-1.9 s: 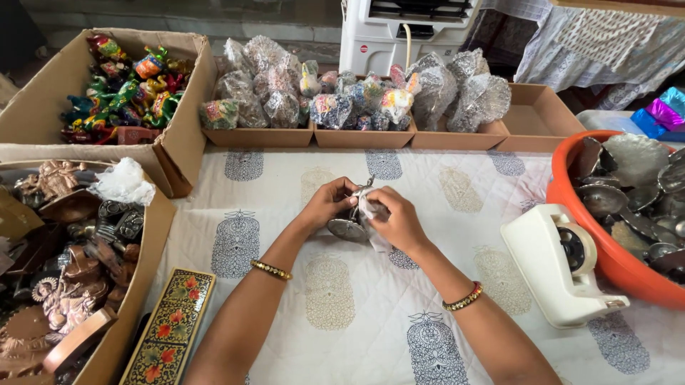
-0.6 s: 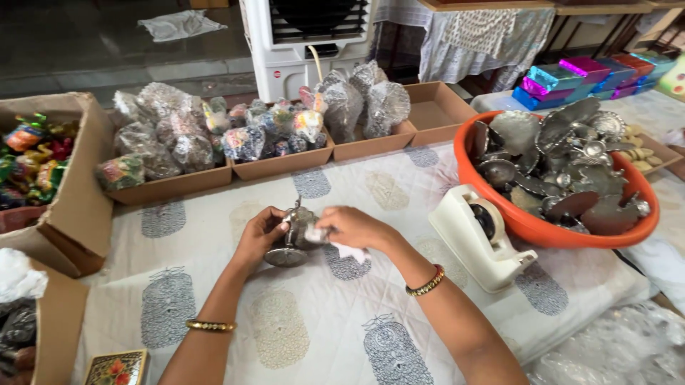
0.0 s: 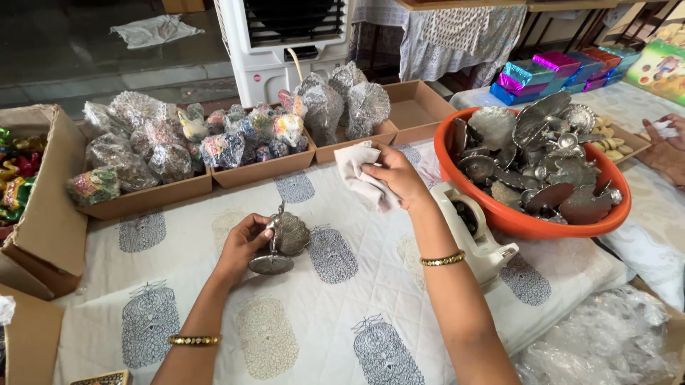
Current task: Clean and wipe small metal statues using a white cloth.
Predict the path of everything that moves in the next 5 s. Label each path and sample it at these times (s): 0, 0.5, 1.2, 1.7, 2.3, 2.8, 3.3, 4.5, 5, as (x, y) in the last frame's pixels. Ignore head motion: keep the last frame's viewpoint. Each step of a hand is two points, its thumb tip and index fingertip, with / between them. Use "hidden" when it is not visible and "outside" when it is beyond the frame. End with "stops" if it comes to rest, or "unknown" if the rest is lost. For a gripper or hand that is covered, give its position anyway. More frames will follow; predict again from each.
white wiping cloth: (362, 173) (320, 162) (276, 241) (309, 268) hidden hidden hidden hidden hidden
right hand: (363, 169)/(358, 149) (342, 180)/(330, 172) (282, 255)/(276, 243) (296, 257)/(284, 250) (297, 255)/(286, 252) (300, 242)/(290, 239) (297, 251)/(285, 250) (296, 255)/(287, 251) (302, 240)/(293, 237)

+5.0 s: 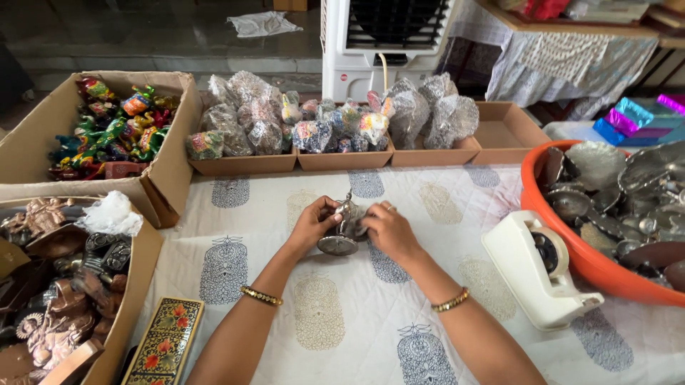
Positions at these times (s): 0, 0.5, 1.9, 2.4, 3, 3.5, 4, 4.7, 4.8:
silver metal statue with scalloped dish: (345, 226) (343, 227) (333, 238) (332, 236) (341, 255) (337, 256) (327, 247) (327, 251) (318, 214)
white wiping cloth: hidden hidden (335, 235) (346, 227) hidden hidden hidden (349, 253) (356, 252)
left hand: (341, 216)/(340, 211) (341, 217)/(340, 211) (327, 233)/(329, 215) (322, 226)/(334, 211) (330, 247)/(354, 239) (335, 247)/(351, 240) (329, 247)/(339, 237) (334, 247)/(354, 235) (357, 268)/(390, 257)
right hand: (368, 230)/(360, 225) (368, 223)/(360, 219) (352, 241)/(337, 230) (360, 233)/(349, 223) (349, 233)/(340, 222) (360, 242)/(350, 241) (353, 240)/(340, 234) (366, 251)/(350, 250) (365, 249)/(350, 245)

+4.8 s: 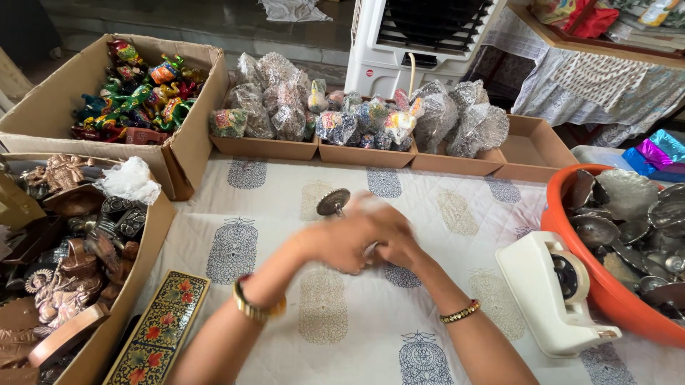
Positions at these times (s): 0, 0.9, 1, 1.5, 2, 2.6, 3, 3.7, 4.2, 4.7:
silver metal statue with scalloped dish: (336, 207) (348, 235) (344, 211) (348, 242) (351, 240) (357, 215) (360, 216) (360, 206) (357, 206) (367, 210)
white wiping cloth: (370, 250) (372, 252) (372, 253) (373, 254) (386, 235) (401, 212) (399, 205) (394, 190) (383, 188) (344, 207)
right hand: (379, 249)/(365, 242) (372, 238)/(358, 222) (366, 244)/(355, 225) (372, 263)/(366, 253) (368, 244)/(364, 236) (397, 209)/(398, 196) (374, 230)/(369, 219) (394, 205)/(397, 192) (385, 204)/(382, 189) (359, 216)/(347, 207)

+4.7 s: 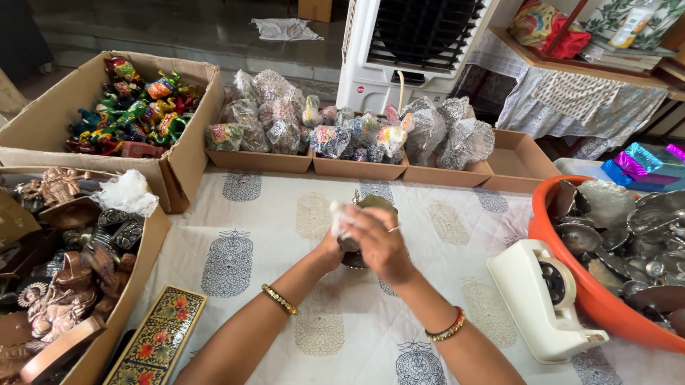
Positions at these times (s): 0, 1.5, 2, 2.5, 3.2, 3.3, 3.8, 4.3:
silver metal statue with scalloped dish: (362, 222) (348, 241) (353, 224) (356, 211) (357, 212) (351, 221) (361, 212) (373, 213)
white wiping cloth: (340, 219) (345, 214) (367, 199) (327, 237) (340, 233) (354, 222) (328, 230) (328, 227)
right hand: (356, 229)/(344, 219) (357, 223)/(346, 215) (380, 208)/(370, 197) (336, 251)/(322, 248) (350, 251)/(338, 251) (365, 232)/(355, 233) (344, 239)/(336, 234) (332, 248)/(320, 242)

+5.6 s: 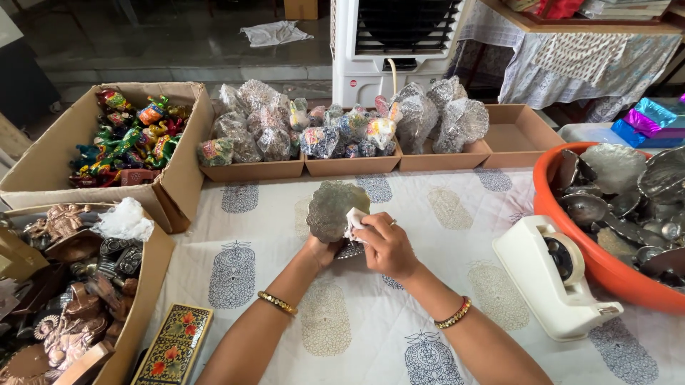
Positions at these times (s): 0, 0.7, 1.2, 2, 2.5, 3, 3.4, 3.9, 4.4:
silver metal statue with scalloped dish: (338, 215) (354, 227) (358, 230) (343, 216) (345, 213) (341, 214) (353, 210) (353, 236) (358, 233)
white wiping cloth: (355, 222) (368, 195) (360, 190) (366, 205) (341, 223) (357, 229) (325, 236) (345, 209) (362, 192)
left hand: (334, 207)/(348, 206) (350, 210)/(360, 205) (354, 216)/(358, 201) (341, 207)/(357, 209) (344, 213)/(359, 212) (336, 207)/(352, 203) (339, 206)/(356, 201) (352, 220)/(352, 208) (356, 223)/(354, 204)
right hand: (371, 232)/(360, 229) (374, 208)/(371, 196) (372, 208)/(359, 201) (376, 216)/(366, 213) (355, 236)/(344, 235) (366, 241)/(358, 233) (336, 253)/(323, 244) (360, 223)/(346, 213) (363, 211)/(356, 196)

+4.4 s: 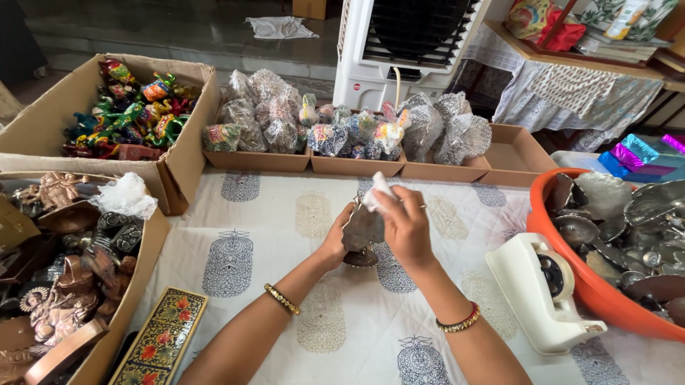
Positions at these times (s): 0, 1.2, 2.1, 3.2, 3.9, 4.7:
silver metal statue with scalloped dish: (361, 232) (344, 213) (360, 239) (360, 241) (365, 226) (359, 218)
white wiping cloth: (378, 191) (377, 222) (366, 207) (359, 207) (394, 202) (398, 222)
left hand: (360, 222)/(359, 203) (341, 206)/(355, 206) (365, 224)/(365, 210) (365, 223)/(371, 210) (359, 222)/(358, 205) (350, 207)/(364, 205)
right hand: (377, 210)/(372, 195) (374, 228)/(376, 219) (373, 222)/(363, 211) (367, 226)/(354, 216) (388, 206)/(390, 194) (392, 214)/(396, 203)

